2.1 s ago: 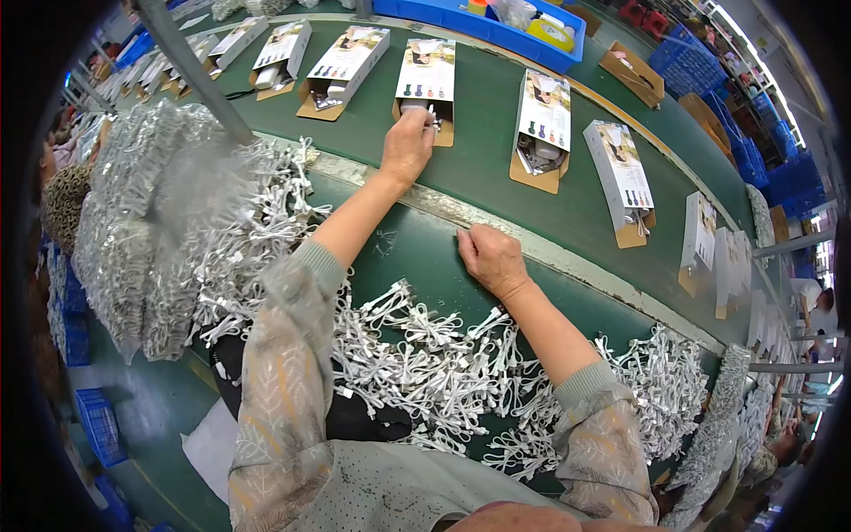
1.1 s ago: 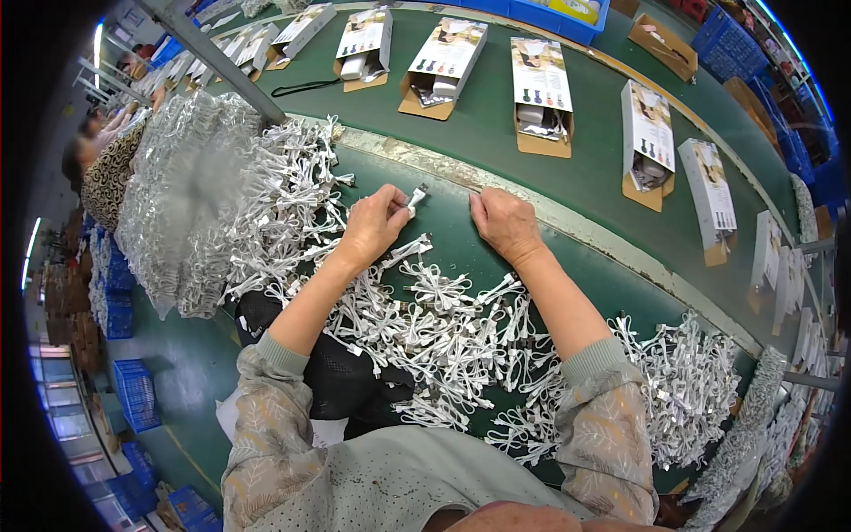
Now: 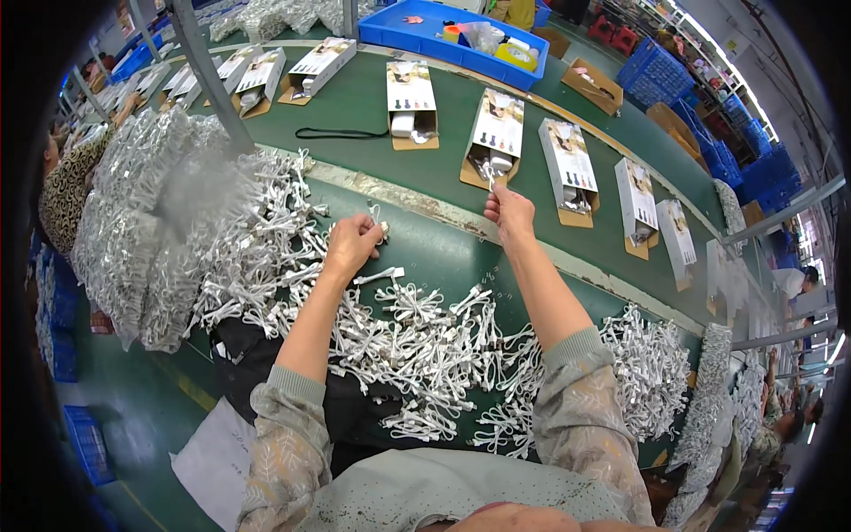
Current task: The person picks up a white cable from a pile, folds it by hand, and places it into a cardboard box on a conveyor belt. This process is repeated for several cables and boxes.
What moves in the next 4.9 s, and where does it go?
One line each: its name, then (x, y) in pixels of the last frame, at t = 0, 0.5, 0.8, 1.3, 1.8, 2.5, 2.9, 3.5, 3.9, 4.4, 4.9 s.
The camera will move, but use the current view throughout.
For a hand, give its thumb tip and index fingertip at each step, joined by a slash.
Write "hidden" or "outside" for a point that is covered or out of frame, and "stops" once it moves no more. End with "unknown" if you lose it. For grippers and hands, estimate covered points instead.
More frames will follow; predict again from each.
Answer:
bundled white cable: (379, 223) (470, 152) (493, 148) (493, 148) (493, 148) (493, 148) hidden hidden hidden hidden hidden
bundled white cable: (488, 174) (519, 181) hidden hidden hidden hidden hidden hidden hidden hidden hidden
bundled white cable: (380, 275) (380, 275) (380, 275) (404, 270) (408, 274) (413, 280) (413, 280) (413, 280) hidden hidden hidden
bundled white cable: hidden hidden hidden (463, 256) (471, 253) (455, 231) (451, 152) (502, 164) hidden hidden hidden
bundled white cable: hidden hidden (455, 308) (469, 273) (485, 266) (473, 260) (511, 171) hidden hidden hidden hidden
bundled white cable: hidden hidden hidden hidden hidden hidden (471, 273) (471, 273) (461, 257) (400, 148) hidden
bundled white cable: hidden hidden hidden (492, 305) (492, 305) (492, 305) (492, 305) (492, 305) (490, 277) (478, 145) hidden
left hand: (382, 227)/(375, 235) (470, 160)/(462, 169) (479, 207)/(476, 182) (398, 253)/(397, 246) (455, 256)/(474, 228) (442, 232)/(439, 228) (441, 164)/(434, 168) (466, 234)/(483, 223) (441, 261)/(439, 254) (400, 162)/(390, 165) (407, 236)/(429, 229)
right hand: (493, 181)/(487, 192) (504, 190)/(501, 213) (488, 326)/(474, 297) (482, 269)/(484, 262) (490, 252)/(496, 272) (467, 262)/(466, 269) (507, 182)/(505, 195) (515, 224)/(519, 230) (500, 296)/(507, 295) (480, 152)/(488, 154) (469, 276)/(447, 266)

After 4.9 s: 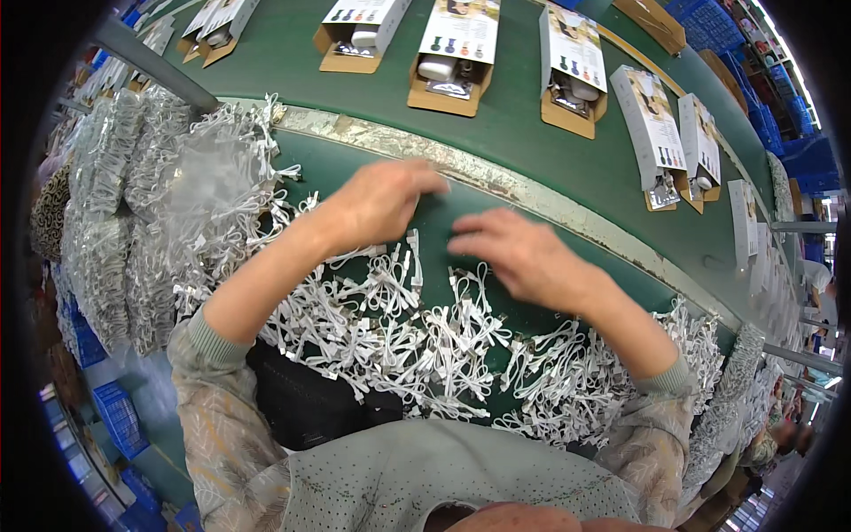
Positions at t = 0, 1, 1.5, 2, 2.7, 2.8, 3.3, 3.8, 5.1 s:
bundled white cable: (415, 258) (391, 163) (333, 96) (365, 38) hidden hidden hidden hidden hidden
bundled white cable: hidden (353, 251) (353, 251) (425, 254) (511, 173) (518, 171) (492, 126) (480, 59) hidden
bundled white cable: hidden hidden hidden hidden (444, 182) (446, 181) (429, 166) (415, 153) hidden
bundled white cable: hidden hidden hidden hidden (537, 234) (537, 232) (500, 208) (484, 185) (398, 137)
left hand: (410, 201)/(440, 189) (375, 180)/(371, 179) (325, 117)/(324, 123) (375, 47)/(360, 40) (429, 204)/(440, 193) (435, 186)/(437, 180) (417, 159)/(419, 153) (401, 163)/(398, 158) (380, 157)/(373, 162)
right hand: (494, 260)/(465, 247) (463, 87)/(463, 99) (365, 244)/(355, 198) (417, 266)/(415, 245) (509, 169)/(500, 170) (516, 166)/(507, 165) (495, 119)/(480, 117) (471, 57)/(470, 63) (502, 261)/(514, 245)

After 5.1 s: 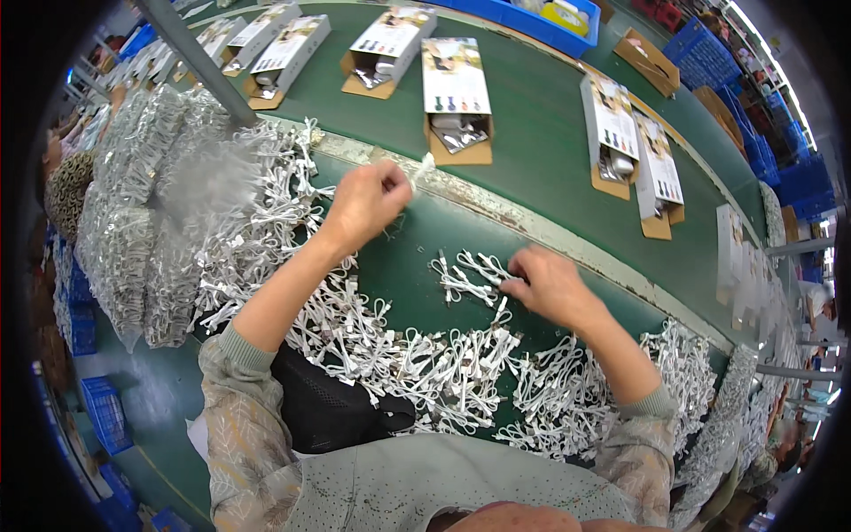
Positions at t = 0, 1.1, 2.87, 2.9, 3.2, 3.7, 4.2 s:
bundled white cable: hidden hidden (477, 249) (477, 249) (468, 263) (427, 104) hidden
left hand: (406, 186)/(399, 191) (343, 136)/(336, 142) (459, 225)/(478, 215) (463, 242)/(481, 232) (441, 270)/(440, 261) (420, 117)/(412, 112) (453, 304)/(452, 296)
right hand: (507, 283)/(517, 269) (508, 241)/(511, 240) stops

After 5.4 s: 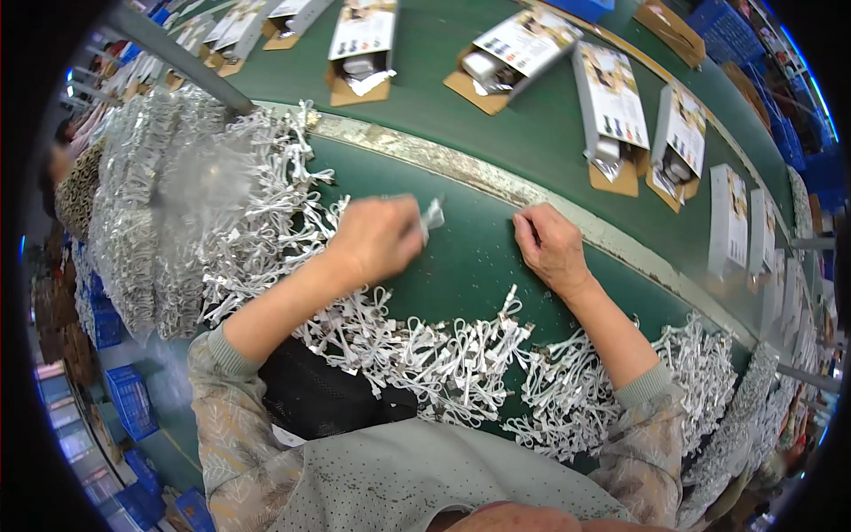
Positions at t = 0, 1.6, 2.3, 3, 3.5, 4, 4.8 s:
bundled white cable: hidden (464, 231) (464, 231) (429, 110) hidden hidden hidden
bundled white cable: hidden hidden hidden (434, 245) (434, 245) (432, 237) (442, 106)
left hand: (418, 231)/(406, 226) (394, 105)/(394, 107) (466, 140)/(462, 135) (418, 121)/(410, 121) (486, 135)/(488, 121) (402, 249)/(396, 245) (428, 135)/(415, 143)
right hand: (520, 219)/(525, 220) (519, 220)/(525, 220) (520, 222)/(526, 224) (517, 221)/(523, 222) (516, 221)/(523, 222) (500, 277)/(503, 273) (546, 164)/(549, 188)

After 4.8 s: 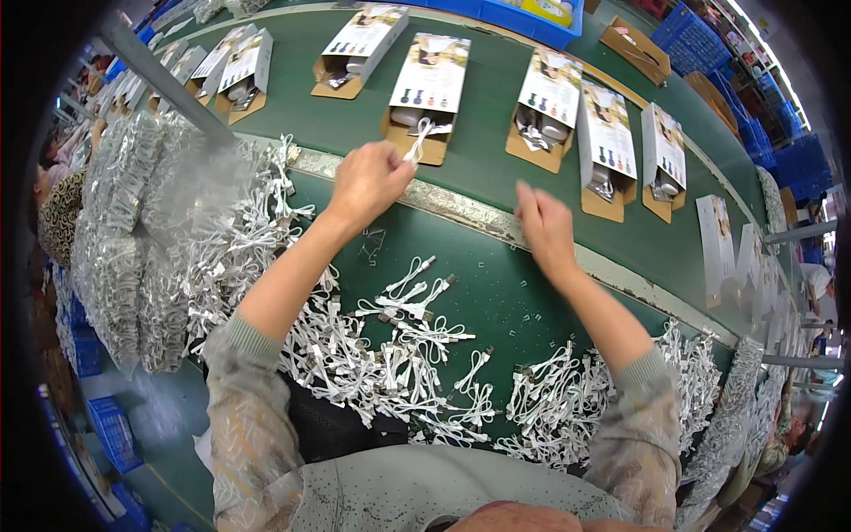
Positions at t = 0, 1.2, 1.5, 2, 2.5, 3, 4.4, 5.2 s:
bundled white cable: (410, 275) (439, 99) hidden hidden hidden hidden hidden hidden
bundled white cable: (428, 297) (428, 297) (428, 297) (428, 297) (400, 295) (399, 227) hidden hidden
bundled white cable: hidden hidden hidden (443, 329) (424, 325) (519, 153) hidden hidden
left hand: (406, 169)/(393, 176) (428, 109)/(420, 109) (449, 165)/(463, 155) (385, 286)/(391, 280) (380, 305)/(371, 293) (395, 236)/(383, 243) (363, 190)/(358, 194) (387, 265)/(411, 257)
right hand: (519, 192)/(523, 215) (505, 252)/(521, 268) (508, 250)/(523, 266) (507, 248)/(521, 264) (446, 328)/(447, 316) (533, 171)/(537, 174) (514, 234)/(516, 235) (512, 234)/(515, 234)

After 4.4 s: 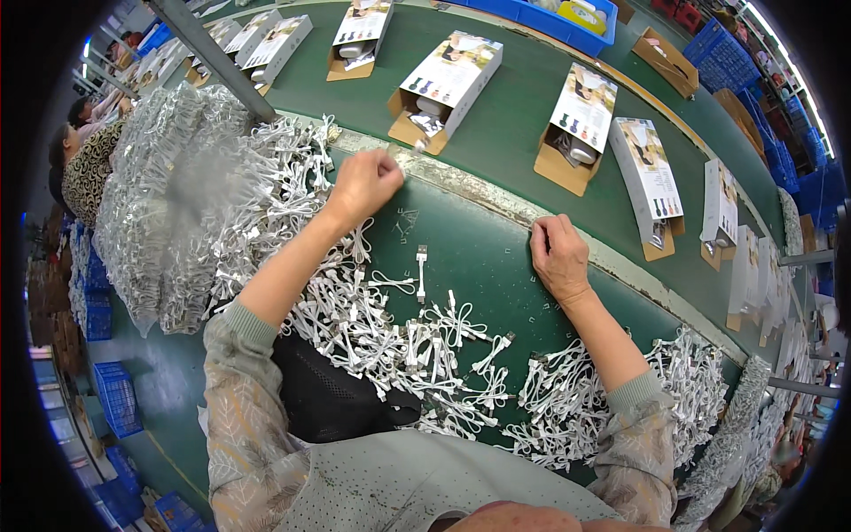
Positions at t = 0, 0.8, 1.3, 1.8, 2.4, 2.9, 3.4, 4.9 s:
bundled white cable: (422, 273) (422, 273) (448, 122) hidden hidden hidden hidden hidden
bundled white cable: hidden hidden (465, 318) (465, 318) (465, 234) (480, 130) hidden hidden
bundled white cable: hidden hidden hidden hidden (457, 268) (455, 270) (455, 270) (469, 156)
left hand: (400, 173)/(394, 178) (417, 245)/(441, 240) (437, 136)/(429, 142) (520, 137)/(525, 129) (440, 256)/(431, 256) (463, 145)/(452, 150) (440, 213)/(465, 205) (459, 174)/(449, 178)

